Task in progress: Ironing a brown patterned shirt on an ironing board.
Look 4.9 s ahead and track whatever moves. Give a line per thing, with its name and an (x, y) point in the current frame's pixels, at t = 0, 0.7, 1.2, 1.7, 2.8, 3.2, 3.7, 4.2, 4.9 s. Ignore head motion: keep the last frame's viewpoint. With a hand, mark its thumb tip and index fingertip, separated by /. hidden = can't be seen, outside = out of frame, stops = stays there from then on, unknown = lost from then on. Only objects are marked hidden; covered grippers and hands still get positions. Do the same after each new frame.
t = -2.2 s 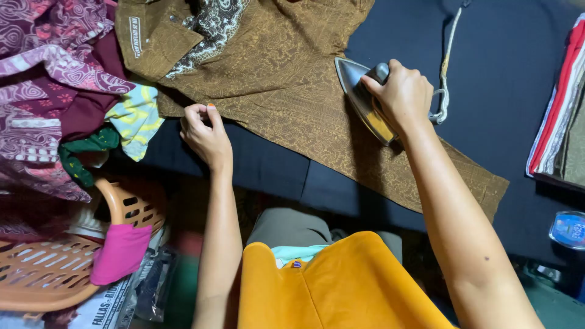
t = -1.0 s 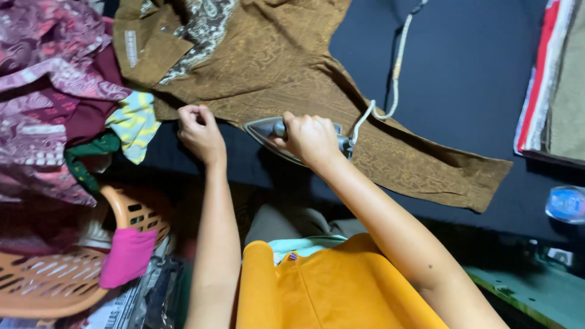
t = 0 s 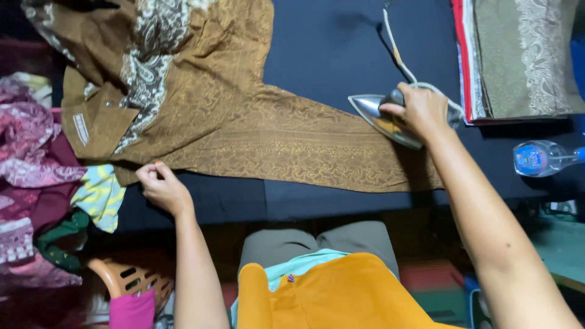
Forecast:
steel clothes iron with grey handle: (398, 116) (439, 86) (439, 86) (439, 86) (439, 86) (439, 86) (430, 81) (394, 98) (393, 92)
brown patterned shirt: (206, 101) (204, 91) (105, 118) (128, 97) (232, 51) (230, 61) stops
left hand: (157, 164)/(155, 169) (151, 141)/(157, 151) unknown
right hand: (383, 109)/(401, 96) (435, 182)/(431, 153) (311, 208)/(305, 204) (396, 198)/(389, 185) (454, 179)/(460, 175) (476, 80)/(494, 52) (420, 75)/(446, 63) (388, 89)/(411, 81) (386, 82)/(411, 76)

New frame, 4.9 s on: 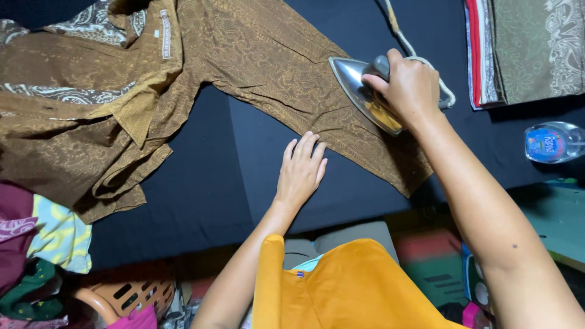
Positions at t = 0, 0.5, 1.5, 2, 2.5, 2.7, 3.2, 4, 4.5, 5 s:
steel clothes iron with grey handle: (375, 91) (377, 96) (377, 96) (374, 96) (374, 95) (375, 95) (376, 97) (359, 102) (352, 69) (356, 81)
left hand: (325, 159)/(322, 139) (312, 151)/(304, 124) (279, 112)/(270, 107) (263, 126)/(266, 108) (258, 109)/(257, 104) (256, 111)/(256, 106) (258, 123)/(259, 113) (327, 152)/(326, 141) (323, 155)/(325, 145) (354, 161)/(357, 150)
right hand: (367, 77)/(395, 69) (369, 78)/(395, 70) (369, 80)/(396, 72) (369, 80)/(395, 71) (368, 79)/(394, 70) (369, 79)/(396, 71) (371, 80)/(396, 71) (350, 91)/(375, 78) (344, 50)/(371, 41) (344, 68)/(368, 56)

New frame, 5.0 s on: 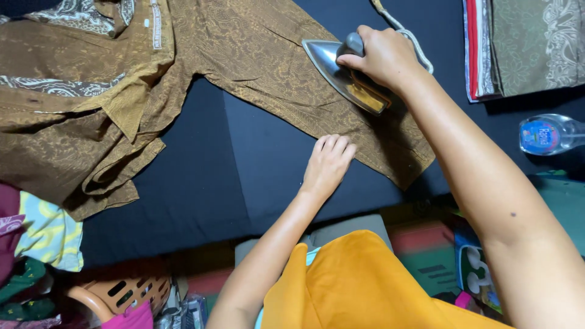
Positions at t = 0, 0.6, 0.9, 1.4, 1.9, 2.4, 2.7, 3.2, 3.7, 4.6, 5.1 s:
steel clothes iron with grey handle: (352, 73) (344, 105) (342, 139) (366, 101) (321, 110) (280, 97) (276, 69) (285, 94) (308, 5) (329, 89) (321, 34)
brown patterned shirt: (169, 78) (169, 77) (169, 77) (170, 75) (165, 74) (157, 76) (155, 73) (143, 68) (141, 65) (141, 58) (142, 56)
left hand: (351, 155)/(353, 144) (312, 143)/(310, 138) (247, 97)/(228, 99) (230, 90)/(223, 93) (226, 89)/(220, 94) (171, 62)/(179, 69) (170, 72)/(178, 80) (173, 72)/(181, 80) (179, 70)/(177, 71) outside outside
right hand: (340, 60)/(365, 47) (336, 103)/(351, 86) (345, 147)/(349, 124) (356, 90)/(381, 80) (318, 111)/(330, 91) (271, 89)/(292, 73) (263, 49)/(288, 40) (275, 88)/(295, 69) outside (323, 91)/(340, 78) (313, 25)/(337, 16)

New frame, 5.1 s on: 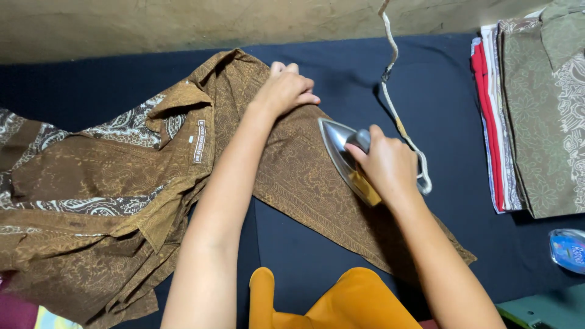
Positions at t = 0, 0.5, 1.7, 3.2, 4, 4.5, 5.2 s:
steel clothes iron with grey handle: (356, 158) (315, 131) (297, 150) (289, 92) (292, 103) (289, 123) (272, 189)
brown patterned shirt: (187, 178) (173, 174) (168, 177) (158, 171) stops
left hand: (319, 103)/(303, 97) (272, 56)/(261, 53) (219, 175)/(223, 180) (204, 176)/(196, 173) (209, 171)/(200, 169) stops
right hand: (349, 151)/(371, 142) (307, 118)/(331, 115) (290, 143)/(307, 128) (274, 69)/(301, 63) (276, 78)/(302, 74) (272, 105)/(295, 96) (258, 186)/(271, 168)

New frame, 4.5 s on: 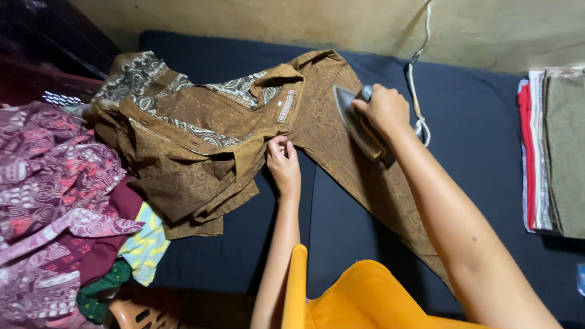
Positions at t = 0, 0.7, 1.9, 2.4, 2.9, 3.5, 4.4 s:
steel clothes iron with grey handle: (364, 122) (341, 169) (366, 201) (420, 250) (431, 267) (418, 202) (467, 223)
brown patterned shirt: (256, 133) (257, 134) (263, 139) (265, 140) (275, 142) stops
right hand: (354, 104)/(374, 101) (332, 164)/(344, 153) (362, 196)/(376, 185) (415, 247)/(434, 238) (426, 266)/(445, 257) (411, 196)/(433, 188) (463, 215)/(485, 209)

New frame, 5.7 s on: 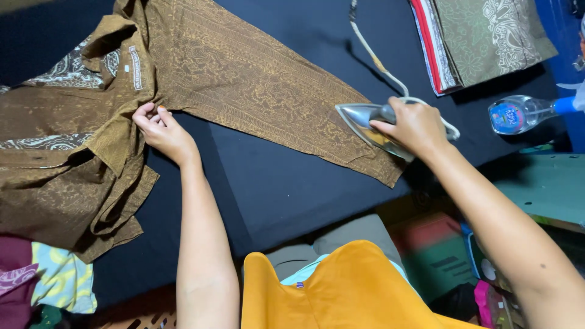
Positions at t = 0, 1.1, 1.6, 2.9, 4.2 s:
steel clothes iron with grey handle: (378, 129) (323, 141) (318, 148) (273, 130) (365, 131)
right hand: (376, 125)/(393, 110) (321, 145)/(333, 128) (316, 153)/(325, 133) (265, 134)/(273, 113) (360, 126)/(377, 114)

